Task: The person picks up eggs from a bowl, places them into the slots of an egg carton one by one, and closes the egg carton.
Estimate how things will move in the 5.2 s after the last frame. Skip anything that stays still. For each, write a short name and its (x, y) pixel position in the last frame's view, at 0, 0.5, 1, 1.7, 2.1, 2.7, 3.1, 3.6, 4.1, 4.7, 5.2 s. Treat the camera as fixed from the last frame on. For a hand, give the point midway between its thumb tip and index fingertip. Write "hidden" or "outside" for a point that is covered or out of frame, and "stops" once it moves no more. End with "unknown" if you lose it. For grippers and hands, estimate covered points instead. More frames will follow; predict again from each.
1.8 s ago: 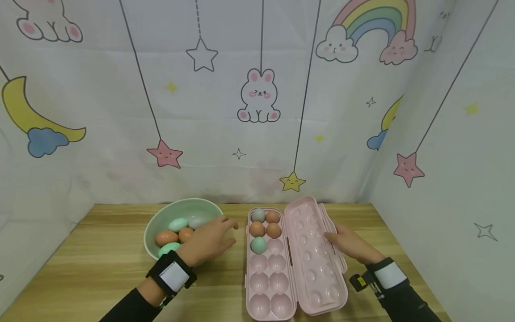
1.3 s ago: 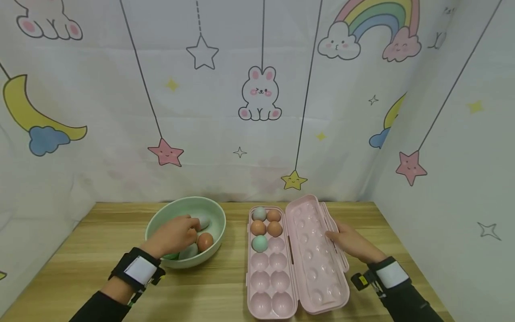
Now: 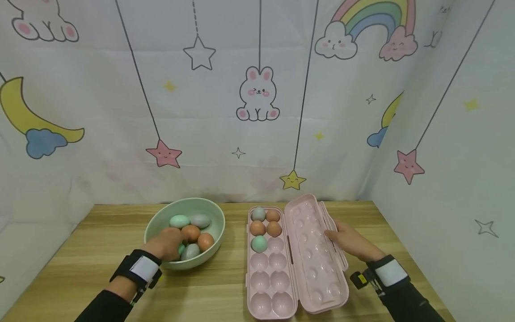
mint green egg: (184, 238) (190, 228) (218, 220) (257, 224) (274, 232) (273, 239) (275, 242) stops

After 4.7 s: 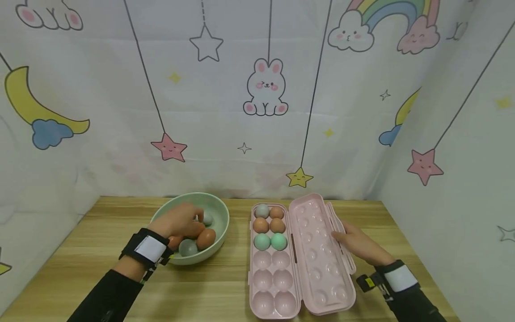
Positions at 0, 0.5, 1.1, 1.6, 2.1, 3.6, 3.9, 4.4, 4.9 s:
grey egg: (188, 248) (193, 247) (195, 245) (194, 231) (214, 226) (265, 261) (265, 261) (265, 261) (263, 258)
left hand: (198, 225) (191, 244) (195, 247) (197, 234) (219, 228) (263, 260) (263, 259) (263, 259) (261, 250)

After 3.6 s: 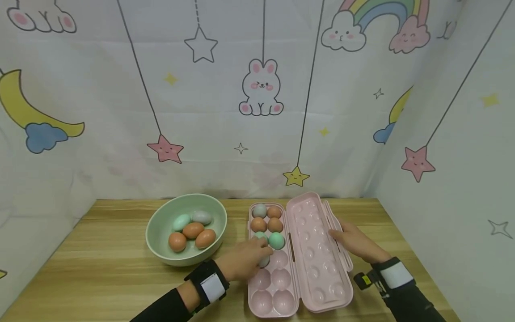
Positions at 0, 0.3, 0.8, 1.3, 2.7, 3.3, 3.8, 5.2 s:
brown egg: (177, 241) (177, 241) (177, 241) (177, 241) (183, 240) (183, 240) (187, 231) (241, 233)
left hand: (261, 259) (262, 259) (261, 259) (259, 249) (184, 239) (184, 240) (189, 233) (247, 235)

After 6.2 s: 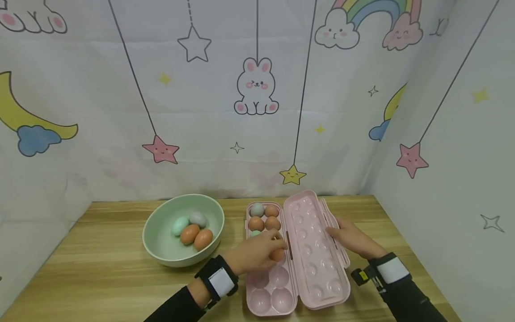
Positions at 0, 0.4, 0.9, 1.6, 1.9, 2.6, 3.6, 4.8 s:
grey egg: (197, 220) (197, 220) (197, 220) (197, 220) (197, 220) (197, 220) (197, 220) (199, 210)
left hand: (277, 253) (278, 258) (276, 258) (276, 258) (277, 254) (241, 215) (200, 213) (201, 213)

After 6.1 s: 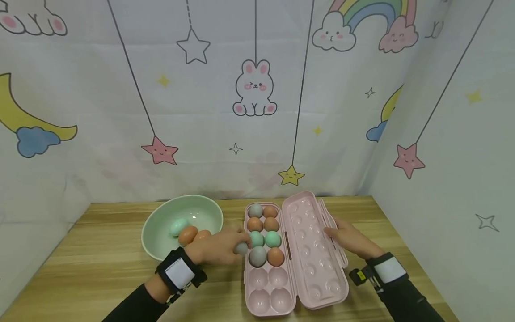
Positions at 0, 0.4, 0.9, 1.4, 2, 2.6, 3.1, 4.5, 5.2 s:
grey egg: (241, 248) (252, 260) (260, 277) (260, 279) (259, 279) stops
brown egg: (202, 236) (202, 236) (202, 236) (202, 236) (202, 236) (202, 236) hidden (203, 237) (208, 222)
left hand: (242, 251) (250, 263) (259, 278) (257, 281) (256, 276) (251, 256) (222, 232) (206, 232) (213, 220)

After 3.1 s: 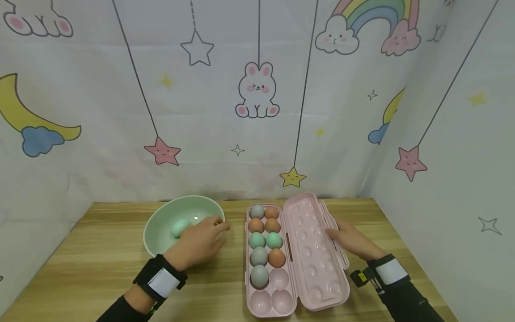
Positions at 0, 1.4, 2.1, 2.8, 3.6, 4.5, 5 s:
brown egg: hidden (205, 238) (210, 223) (240, 238) hidden (282, 281) (282, 282)
left hand: (224, 233) (207, 233) (215, 220) (243, 240) (280, 277) (276, 283) (280, 280)

